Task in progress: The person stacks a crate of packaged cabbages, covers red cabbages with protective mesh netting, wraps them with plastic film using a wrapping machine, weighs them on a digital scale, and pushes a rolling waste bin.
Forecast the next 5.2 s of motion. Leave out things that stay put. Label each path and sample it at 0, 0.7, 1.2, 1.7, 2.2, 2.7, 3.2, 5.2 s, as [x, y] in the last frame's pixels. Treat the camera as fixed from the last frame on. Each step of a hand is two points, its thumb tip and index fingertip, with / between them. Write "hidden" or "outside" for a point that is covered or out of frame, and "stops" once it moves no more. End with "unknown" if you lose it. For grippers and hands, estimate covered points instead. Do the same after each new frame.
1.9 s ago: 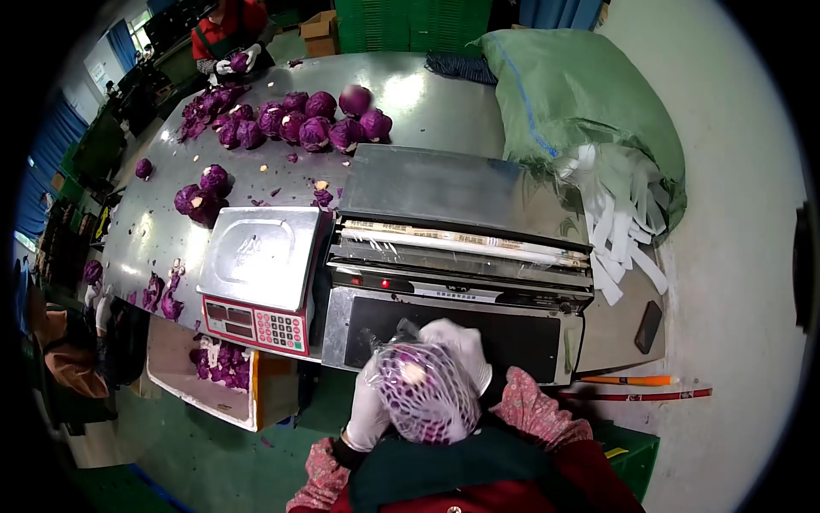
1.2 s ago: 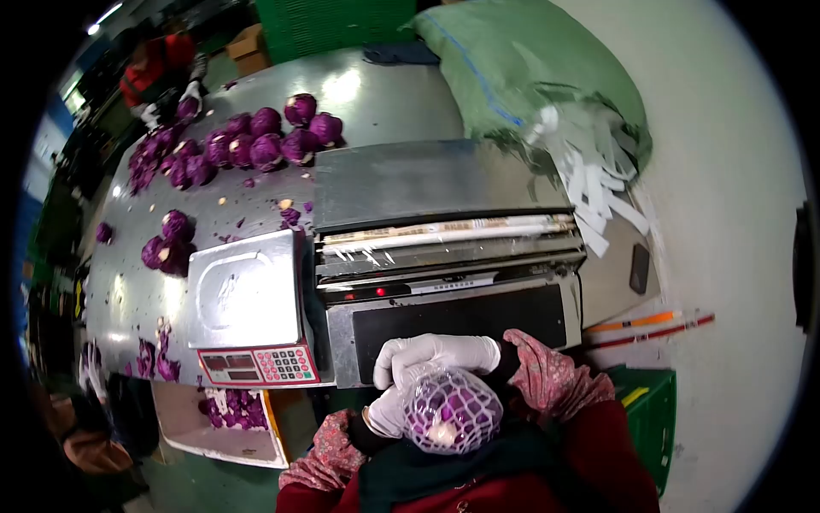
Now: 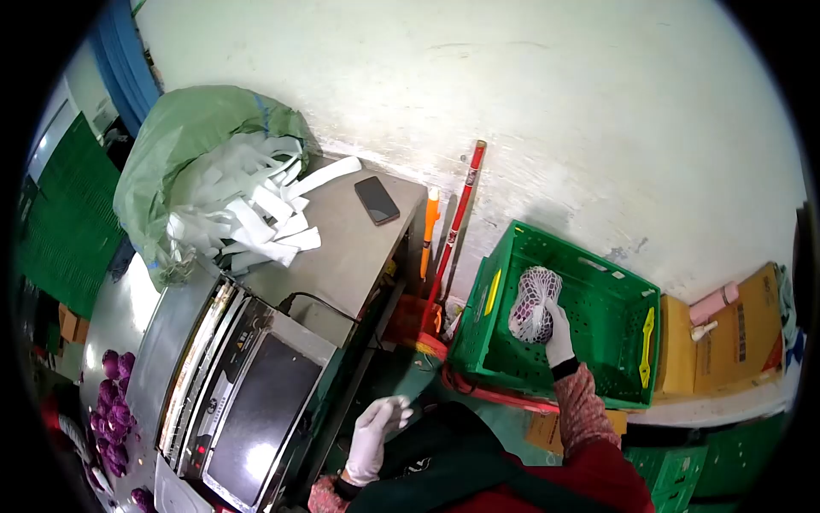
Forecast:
red cabbage: outside outside outside outside outside stops
white foam mesh sleeve: hidden hidden hidden hidden [284, 231] [289, 218] [176, 215] outside
left hand: [388, 405]/[401, 401] [226, 503]/[236, 494] [146, 512]/outside outside outside/[151, 508] [150, 508]/[137, 505] [165, 453]/[143, 434] outside
right hand: [550, 303]/[545, 299] [318, 303]/[316, 301] [255, 298]/[258, 297] [385, 246]/[385, 245] [286, 229]/[291, 226] [318, 195]/[319, 193] [175, 224]/[162, 207] [170, 505]/[172, 504]

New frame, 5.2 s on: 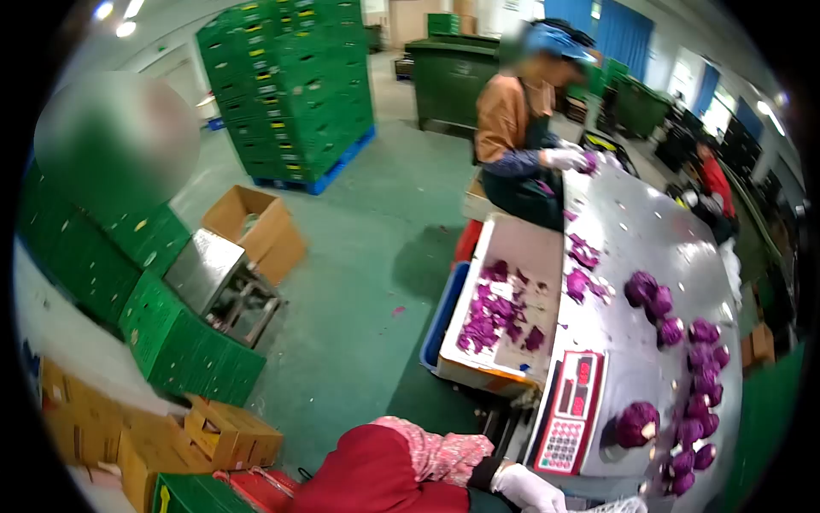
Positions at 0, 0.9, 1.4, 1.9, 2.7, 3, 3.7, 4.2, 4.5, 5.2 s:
red cabbage: [637, 425] [634, 427] [566, 496] [560, 463] [654, 423] [638, 415] [630, 412] outside outside outside
white foam mesh sleeve: [615, 507] [639, 419] [578, 490] [565, 460] [657, 419] [640, 413] [639, 404] outside outside outside
left hand: outside [634, 394]/[628, 410] [588, 457]/[596, 477] [554, 438]/[575, 434] [656, 416]/[664, 400] [650, 387]/[652, 390] [650, 377]/[646, 375] outside unknown
right hand: [621, 509]/[618, 511] [679, 422]/[669, 413] [618, 501]/[622, 487] [557, 500]/[563, 482] [641, 429]/[675, 424] [633, 422]/[660, 424] [648, 433]/[642, 430] unknown

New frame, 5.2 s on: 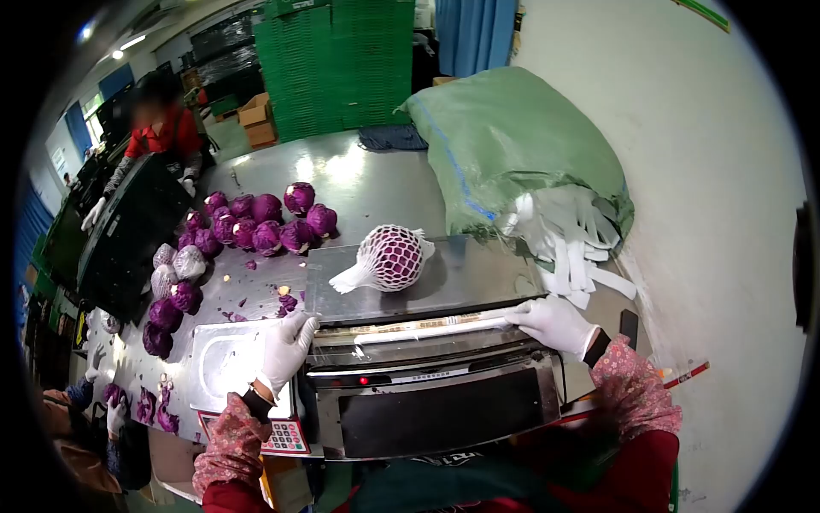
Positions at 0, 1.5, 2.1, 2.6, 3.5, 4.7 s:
red cabbage: [391, 258] [388, 248] [424, 429] [410, 428] [394, 469] [292, 448]
white foam mesh sleeve: [387, 259] [386, 250] [420, 429] [408, 428] [392, 470] [292, 448]
clear plastic film sheet: [416, 326] [392, 276] [438, 416] [421, 420] [387, 465] [294, 445]
left hand: [315, 321]/[316, 319] [382, 273]/[363, 221] [390, 450]/[404, 431] [353, 454]/[372, 460] [323, 445]/[345, 451] [285, 456]/[267, 425]
right hand: [522, 327]/[512, 320] [411, 264]/[410, 228] [490, 390]/[478, 387] [490, 410]/[492, 408] [372, 415]/[370, 414] [301, 440]/[296, 411]

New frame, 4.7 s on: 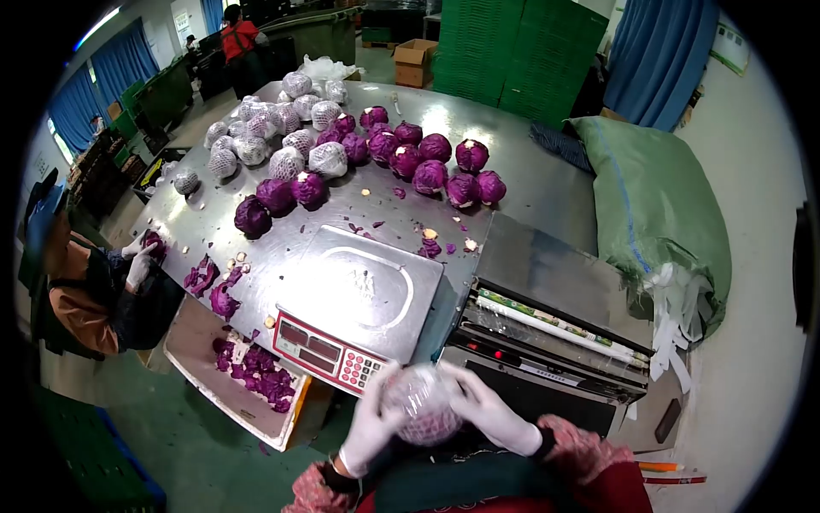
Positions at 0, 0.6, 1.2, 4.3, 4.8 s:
red cabbage: [423, 404] [351, 288] [351, 288] hidden hidden
red cabbage: [274, 196] [274, 196] [274, 196] hidden [345, 287]
white foam mesh sleeve: [423, 404] [351, 288] [351, 288] hidden hidden
clear plastic film sheet: [423, 400] [352, 289] [352, 289] hidden hidden
left hand: [413, 411]/[394, 367] [298, 262]/[320, 259] [328, 255]/[327, 227] unknown
right hand: [446, 400]/[441, 366] [413, 303]/[406, 298] [525, 405]/[514, 402] unknown

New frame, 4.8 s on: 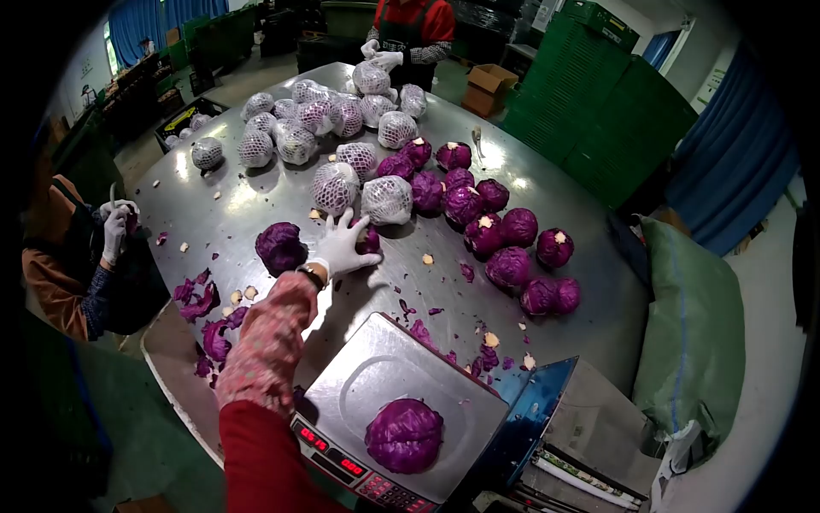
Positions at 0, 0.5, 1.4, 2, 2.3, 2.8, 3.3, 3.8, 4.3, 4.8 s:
red cabbage: [405, 435] [405, 435] [405, 435] [415, 442] [378, 430] [384, 439] [384, 432] [373, 421] stops
red cabbage: hidden hidden [477, 427] [471, 428] [432, 413] [447, 405] stops

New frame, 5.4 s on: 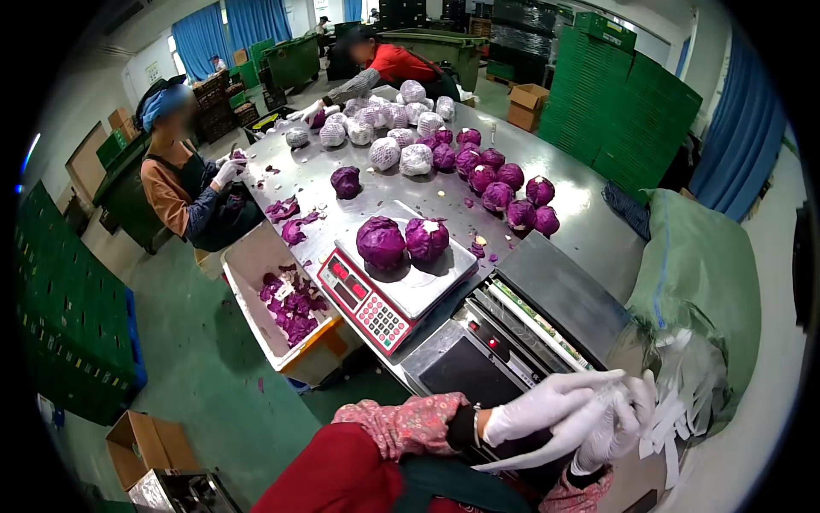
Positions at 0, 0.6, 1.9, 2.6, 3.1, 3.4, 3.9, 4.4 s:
red cabbage: [381, 242] [381, 242] [385, 251] [397, 366] [486, 396] [491, 399] [502, 399] [515, 393]
red cabbage: [425, 240] [425, 240] [431, 251] [465, 403] [523, 442] [527, 440] [533, 435] [545, 431]
white foam mesh sleeve: [564, 436] [440, 333] [404, 241] [432, 368] [517, 411] [523, 411] [531, 406] [540, 407]
left hand: [592, 395]/[615, 377] [430, 336]/[446, 325] [361, 219]/[378, 223] [408, 335]/[427, 328] [462, 395]/[474, 404] [475, 405]/[487, 425] [498, 428]/[527, 380] [503, 395]/[524, 390]
right hand: [606, 399]/[621, 397] [501, 335]/[487, 337] [450, 217]/[446, 224] [496, 370]/[480, 365] [492, 448]/[512, 439] [528, 467]/[521, 446] [527, 428]/[557, 412] [587, 433]/[586, 413]

